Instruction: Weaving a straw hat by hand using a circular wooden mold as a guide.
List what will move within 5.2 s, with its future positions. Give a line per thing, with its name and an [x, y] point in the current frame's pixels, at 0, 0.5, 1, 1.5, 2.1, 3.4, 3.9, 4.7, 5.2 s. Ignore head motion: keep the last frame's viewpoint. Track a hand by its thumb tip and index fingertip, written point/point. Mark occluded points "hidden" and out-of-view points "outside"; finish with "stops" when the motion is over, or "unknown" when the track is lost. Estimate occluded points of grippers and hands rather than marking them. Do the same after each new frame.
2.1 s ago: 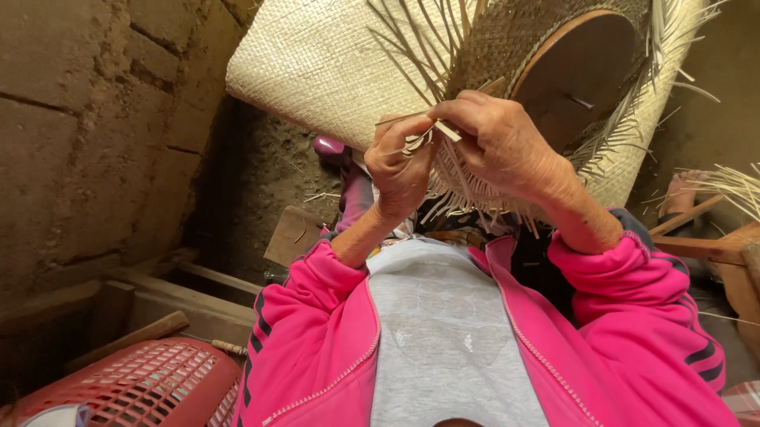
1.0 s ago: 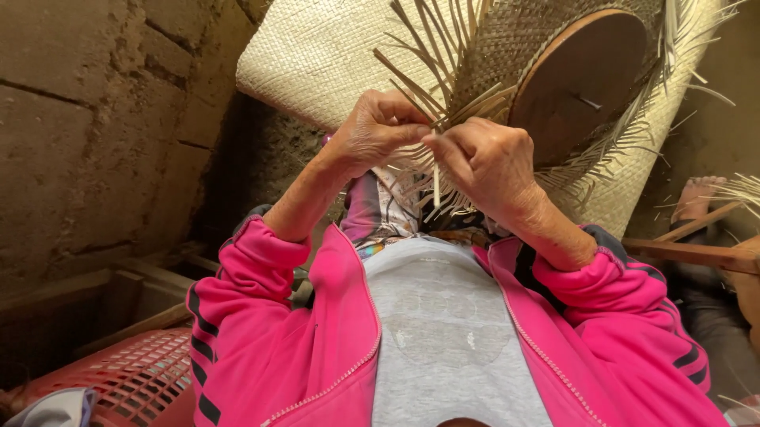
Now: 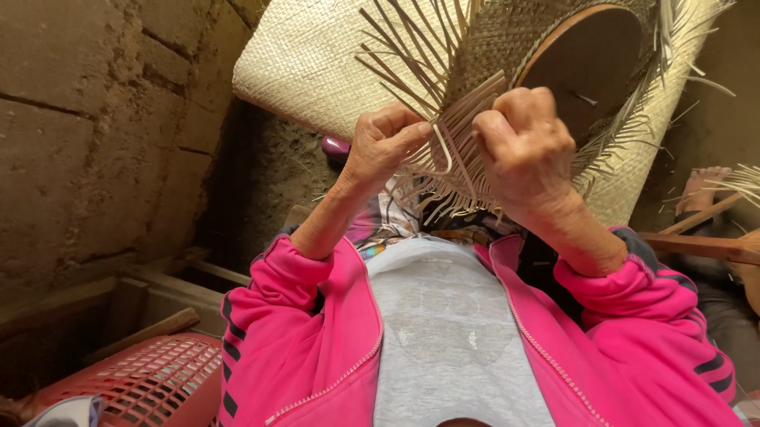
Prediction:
left hand: [429, 126]/[424, 135] [431, 124]/[431, 125] [435, 125]/[434, 128] [421, 123]/[420, 139] [443, 121]/[429, 136] [442, 115]/[435, 113] [440, 117]/[428, 110] [432, 128]/[429, 122] [425, 120]/[430, 116]
right hand: [473, 125]/[484, 125] [428, 129]/[418, 112] [439, 140]/[434, 132] [430, 106]/[430, 104] [425, 105]/[432, 103] [450, 133]/[437, 126] [444, 120]/[441, 118] [445, 136]/[433, 129] [437, 131]/[440, 141]

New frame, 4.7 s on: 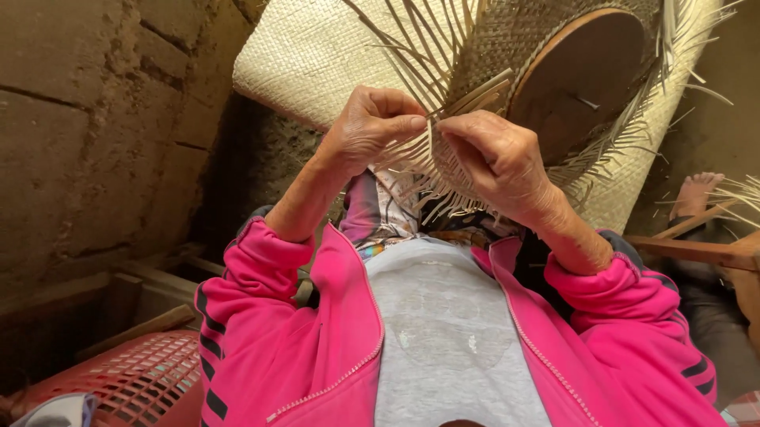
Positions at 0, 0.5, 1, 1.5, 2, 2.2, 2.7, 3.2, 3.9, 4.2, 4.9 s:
left hand: [435, 129]/[431, 122] [428, 121]/[433, 117] [433, 121]/[428, 125] [431, 118]/[427, 127] [435, 117]/[435, 116] [441, 121]/[430, 127] [436, 110]/[432, 124] [445, 115]/[431, 128] [448, 104]/[438, 120] [430, 111]/[410, 88] [433, 109]/[435, 101]
right hand: [448, 138]/[436, 130] [440, 132]/[442, 142] [475, 81]/[482, 87] [429, 114]/[426, 104] [437, 120]/[433, 120] [440, 93]/[426, 94] [449, 125]/[443, 122] [438, 88]/[450, 91] [457, 119]/[457, 121] [433, 148]/[452, 147] [444, 147]/[438, 147]

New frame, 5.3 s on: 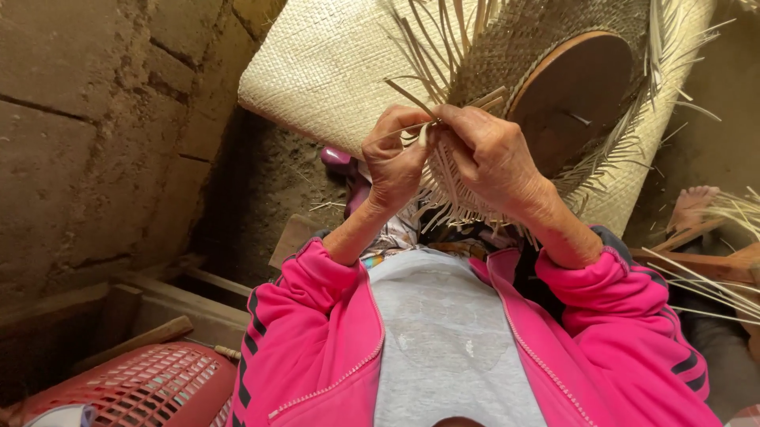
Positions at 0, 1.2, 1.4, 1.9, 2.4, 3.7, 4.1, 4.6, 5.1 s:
left hand: [442, 121]/[435, 116] [429, 131]/[433, 131] [427, 132]/[431, 128] [435, 130]/[421, 139] [433, 128]/[437, 127] [442, 123]/[428, 139] [447, 125]/[447, 117] [446, 121]/[439, 131] [451, 115]/[443, 110]
right hand: [444, 130]/[434, 112] [431, 139]/[441, 151] [437, 124]/[448, 131] [466, 118]/[460, 110] [441, 133]/[438, 132] [439, 91]/[441, 96] [442, 112]/[442, 105] [449, 143]/[442, 147] [444, 125]/[437, 107]

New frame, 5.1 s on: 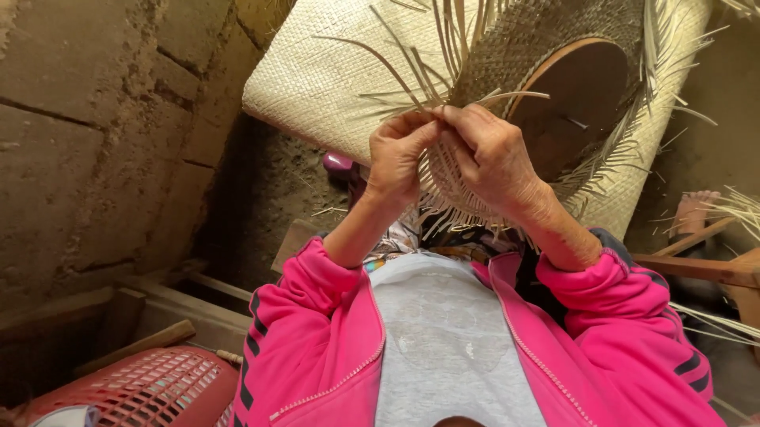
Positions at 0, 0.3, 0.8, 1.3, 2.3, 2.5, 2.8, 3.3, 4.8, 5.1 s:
left hand: [449, 121]/[441, 116] [446, 131]/[441, 120] [434, 122]/[420, 131] [428, 128]/[429, 124] [434, 130]/[425, 133] [434, 128]/[422, 134] [429, 127]/[429, 129] [436, 128]/[430, 131] [437, 115]/[439, 118] [447, 119]/[442, 120]
right hand: [442, 131]/[435, 112] [447, 124]/[436, 117] [396, 174]/[378, 162] [430, 139]/[441, 149] [500, 80]/[499, 90] [436, 129]/[428, 115] [435, 125]/[431, 126] [424, 114]/[430, 108] [447, 147]/[446, 158] [533, 148]/[540, 154]

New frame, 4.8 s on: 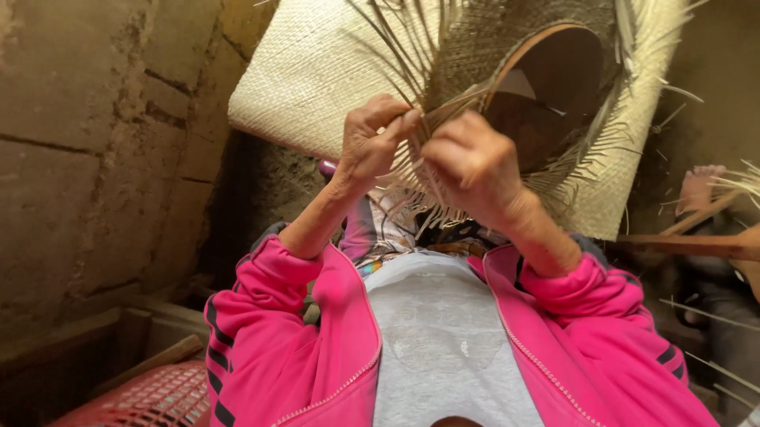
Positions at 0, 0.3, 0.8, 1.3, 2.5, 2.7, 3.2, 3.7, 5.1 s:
partly woven straw hat: [501, 90] [511, 98] [517, 102] [511, 113] [506, 107] stops
left hand: [417, 114]/[420, 116] [428, 117]/[422, 119] [428, 122]/[421, 132] [439, 160]/[433, 163] [431, 156]/[421, 155] [439, 162]/[426, 160] [433, 154]/[426, 160] [424, 172]/[423, 162] [422, 163]/[418, 172]
right hand: [427, 146]/[426, 157] [517, 139]/[524, 145] [566, 86]/[554, 124] [572, 97]/[561, 129] [432, 163]/[421, 151] [437, 160]/[424, 152] [418, 182]/[429, 191] [425, 181]/[413, 175] [448, 146]/[449, 146]

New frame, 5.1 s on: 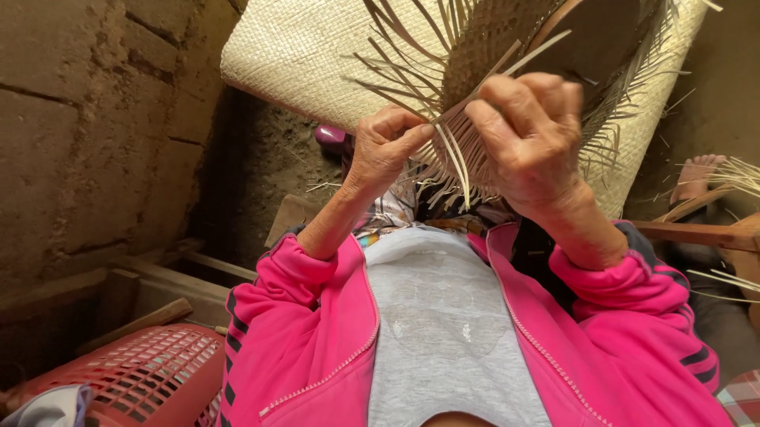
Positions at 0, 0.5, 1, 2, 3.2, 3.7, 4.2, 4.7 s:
left hand: [432, 129]/[427, 138] [432, 130]/[436, 123] [437, 125]/[428, 135] [442, 116]/[439, 122] [442, 116]/[443, 106] [448, 124]/[435, 116] [431, 106]/[424, 122] [431, 125]/[432, 118]
right hand: [468, 107]/[468, 107] [437, 133]/[435, 133] [432, 102]/[426, 105] [446, 98]/[435, 103] [447, 135]/[438, 129] [445, 118]/[433, 106] [399, 164]/[401, 164] [424, 136]/[443, 141]

